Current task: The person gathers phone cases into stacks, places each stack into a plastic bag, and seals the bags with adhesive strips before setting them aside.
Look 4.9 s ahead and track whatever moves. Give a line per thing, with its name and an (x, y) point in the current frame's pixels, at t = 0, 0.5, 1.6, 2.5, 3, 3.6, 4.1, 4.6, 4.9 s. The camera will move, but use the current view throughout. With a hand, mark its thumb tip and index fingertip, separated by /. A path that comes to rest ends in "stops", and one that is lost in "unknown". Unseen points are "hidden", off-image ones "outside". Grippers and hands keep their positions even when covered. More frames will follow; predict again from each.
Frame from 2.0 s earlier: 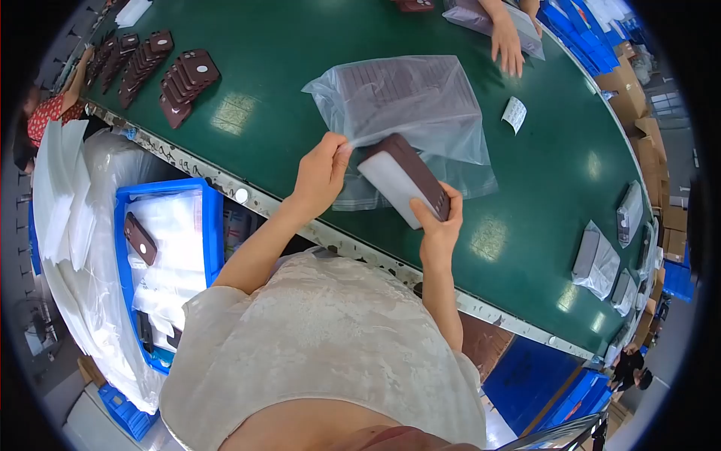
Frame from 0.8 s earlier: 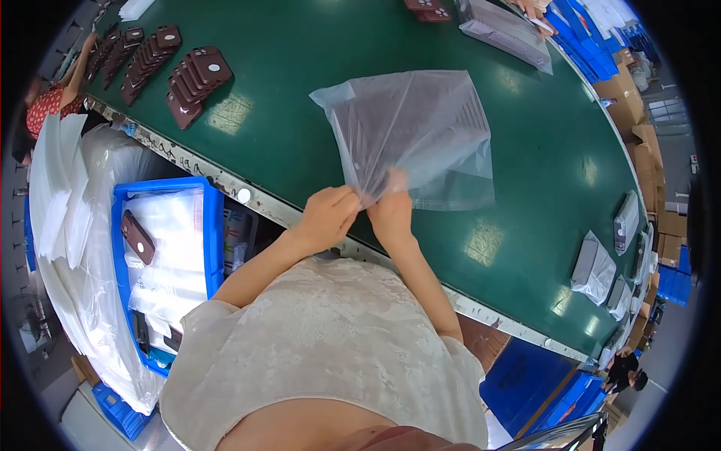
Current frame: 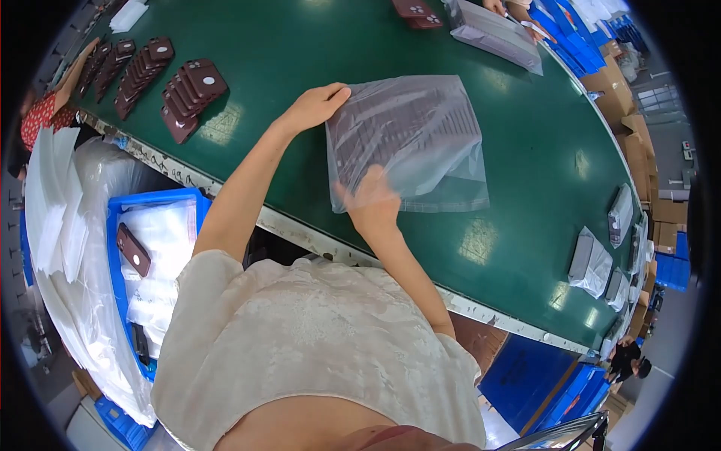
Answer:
translucent plastic bag of phone cases: (406, 141) (404, 141) (349, 125) (374, 126) (387, 133) (388, 134) (388, 136) (394, 140) (397, 139)
single maroon phone case: (207, 79) (207, 79) (200, 81) (363, 126) (411, 146) hidden hidden hidden hidden
thin adhesive backing strip: hidden hidden hidden hidden hidden hidden (408, 203) (400, 228) (485, 318)
left hand: (350, 97)/(346, 95) (336, 198)/(331, 187) (219, 78)/(197, 79) (355, 139)/(368, 120) (395, 61)/(405, 46) (399, 155)/(426, 140) (390, 173)/(414, 169) (392, 170)/(422, 175) (402, 171)/(431, 162)
right hand: (336, 189)/(369, 179) (356, 192)/(356, 189) (331, 200)/(326, 177) (402, 166)/(404, 161) (378, 156)/(392, 148) (405, 168)/(409, 159) (417, 198)/(419, 192) (414, 245)/(417, 242) (481, 326)/(483, 330)

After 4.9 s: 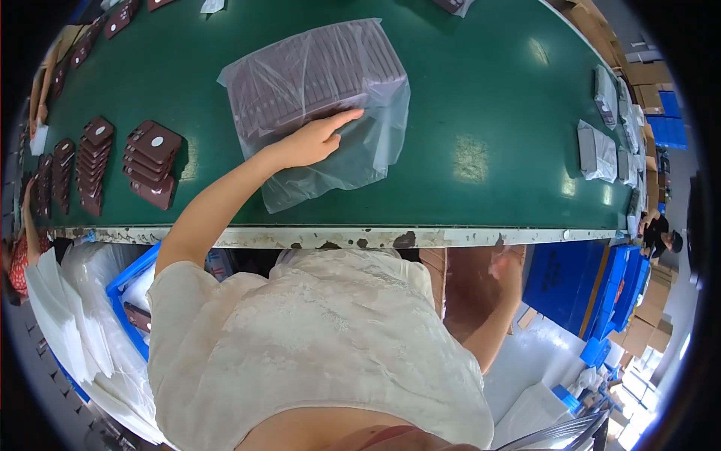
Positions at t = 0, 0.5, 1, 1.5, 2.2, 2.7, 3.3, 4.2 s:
translucent plastic bag of phone cases: (319, 107) (325, 106) (315, 83) (306, 82) (307, 81) (313, 76) (348, 83) (348, 83)
white label sheet: (213, 6) (213, 6) (213, 6) (213, 6) (213, 6) (213, 6) (244, 8) (282, 68)
left hand: (336, 138)/(363, 114) (345, 134)/(366, 113) (261, 182)/(264, 152) (238, 130)/(251, 141) (245, 120)/(256, 141) (219, 93)/(214, 92) (224, 12)/(219, 6) (232, 57)/(257, 56)
right hand: (496, 258)/(500, 260) (413, 132)/(401, 115) (433, 67)/(428, 71) (428, 66)/(425, 75) (414, 63)/(408, 73) (408, 80)/(410, 76) (436, 65)/(438, 64) (284, 78)/(285, 76)

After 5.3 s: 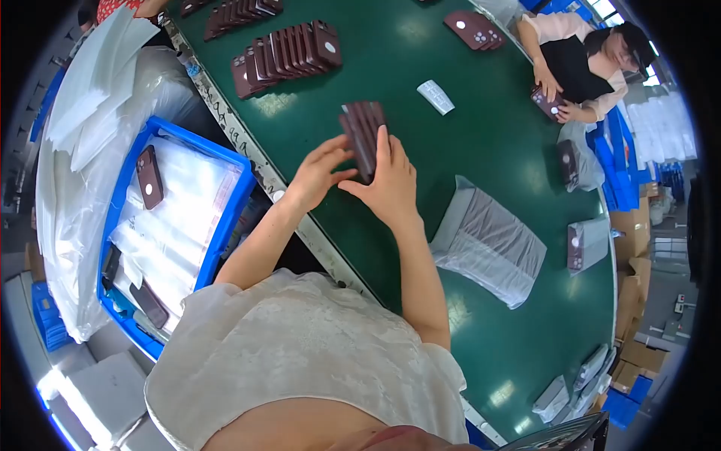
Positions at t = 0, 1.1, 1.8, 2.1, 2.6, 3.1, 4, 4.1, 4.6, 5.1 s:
small stack of maroon phone cases: (364, 135) (423, 181) (440, 226) (452, 239) (457, 280) (444, 210) (425, 165) (424, 163) (418, 158) (406, 147)
translucent plastic bag: hidden hidden (169, 218) (164, 228) (455, 304) (449, 243) (400, 224) (400, 232) (365, 209) (326, 180)
stack of maroon phone cases: (287, 58) (287, 58) (287, 58) (287, 58) (287, 58) (287, 58) (287, 58) (287, 58) (287, 58) (310, 86)
left hand: (340, 150)/(344, 136) (305, 143)/(307, 137) (161, 196)/(165, 200) (217, 146)/(226, 158) (442, 208)/(437, 205) (347, 247)/(349, 223) (365, 173)/(361, 140) (395, 169)/(384, 132) (403, 185)/(399, 154) (272, 98)/(265, 92)
right hand: (361, 169)/(385, 131) (418, 197)/(445, 192) (441, 242)/(471, 233) (458, 260)/(473, 250) (444, 298)/(480, 288) (427, 221)/(452, 220) (402, 177)/(436, 176) (402, 176)/(436, 174) (426, 187)/(440, 157) (353, 90)/(370, 71)

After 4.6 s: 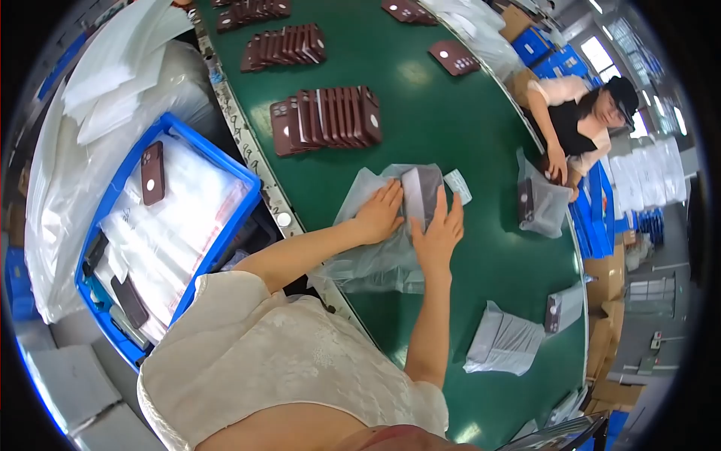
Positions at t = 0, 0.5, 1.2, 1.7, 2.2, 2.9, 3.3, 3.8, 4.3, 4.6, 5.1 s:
small stack of maroon phone cases: (424, 196) (443, 232) stops
translucent plastic bag: (385, 231) (375, 202) (375, 202) (375, 202) (375, 202) (375, 202) (375, 202) (415, 264) (455, 279) (460, 282) (452, 274)
stack of maroon phone cases: (327, 118) (330, 121) (355, 108) (337, 143) (360, 126) (349, 146) (350, 141) (443, 184) (428, 322) (437, 268) (444, 247)
left hand: (397, 220)/(398, 192) (291, 122)/(284, 115) (338, 114)/(317, 91) (321, 128)/(301, 121) (340, 139)/(327, 110) (345, 144)/(315, 126) (336, 127)/(332, 137) (394, 299)/(395, 285) (421, 277)/(414, 276) (438, 303)/(432, 300) (398, 225)/(401, 210)
right hand: (422, 222)/(437, 198) (366, 129)/(383, 114) (356, 125)/(387, 104) (356, 132)/(372, 123) (357, 144)/(384, 127) (354, 147)/(379, 137) (333, 155)/(377, 132) (458, 198)/(455, 170) (419, 355)/(439, 307) (410, 292)/(451, 261) (411, 261)/(453, 244)

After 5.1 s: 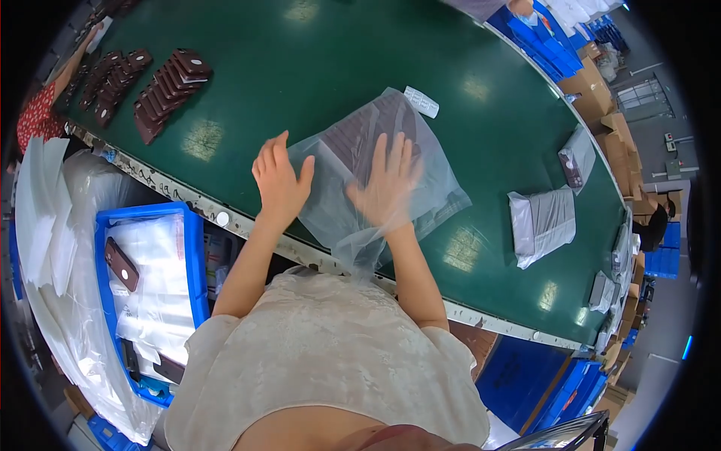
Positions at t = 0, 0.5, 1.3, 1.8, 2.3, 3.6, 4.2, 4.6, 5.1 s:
translucent plastic bag: (375, 175) (279, 162) (226, 127) stops
stack of maroon phone cases: (360, 148) (305, 125) (350, 123) stops
stack of maroon phone cases: (171, 91) (171, 91) (171, 91) (171, 91) (187, 87) (211, 119) (199, 107) (202, 111) (227, 140)
left hand: (310, 157)/(300, 141) (237, 146)/(232, 130) (192, 89)/(189, 81) (194, 80)/(179, 75) (151, 104)/(152, 105) (187, 119)/(175, 116) (173, 117)/(159, 120) (169, 117)/(167, 120) (190, 151)/(191, 151)
right hand: (354, 181)/(386, 136) (287, 155)/(297, 113) (374, 206)/(383, 177) (363, 186)/(362, 164) (249, 75)/(241, 57) (201, 122)/(225, 103) (190, 104)/(209, 98) (196, 90)/(214, 99) (221, 175)/(234, 110)

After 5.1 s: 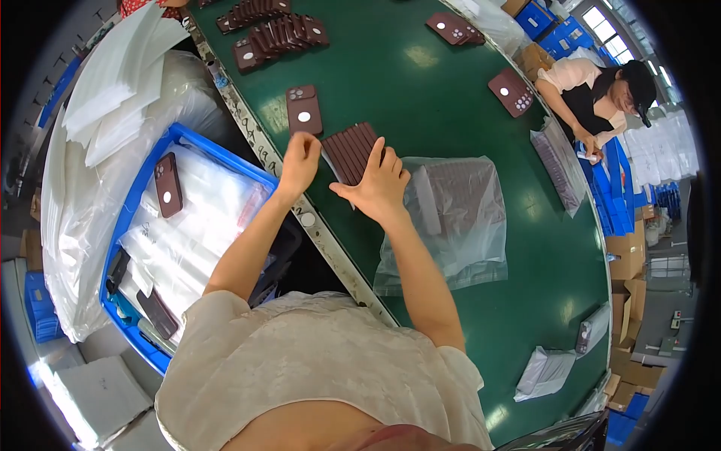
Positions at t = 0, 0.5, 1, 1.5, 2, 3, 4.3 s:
stack of maroon phone cases: (353, 156) (359, 159) (368, 169) (474, 323) (452, 289) (443, 255) (441, 207)
left hand: (317, 142)/(317, 143) (362, 115)/(373, 128) (352, 117)/(356, 108) (423, 278)/(428, 271) (431, 279)/(432, 274) (395, 280)/(398, 277) (421, 230)/(417, 208)
right hand: (339, 186)/(384, 141) (349, 193)/(383, 144) (361, 205)/(389, 153) (476, 350)/(496, 290) (432, 304)/(474, 269) (417, 284)/(475, 274) (416, 255)/(442, 235)

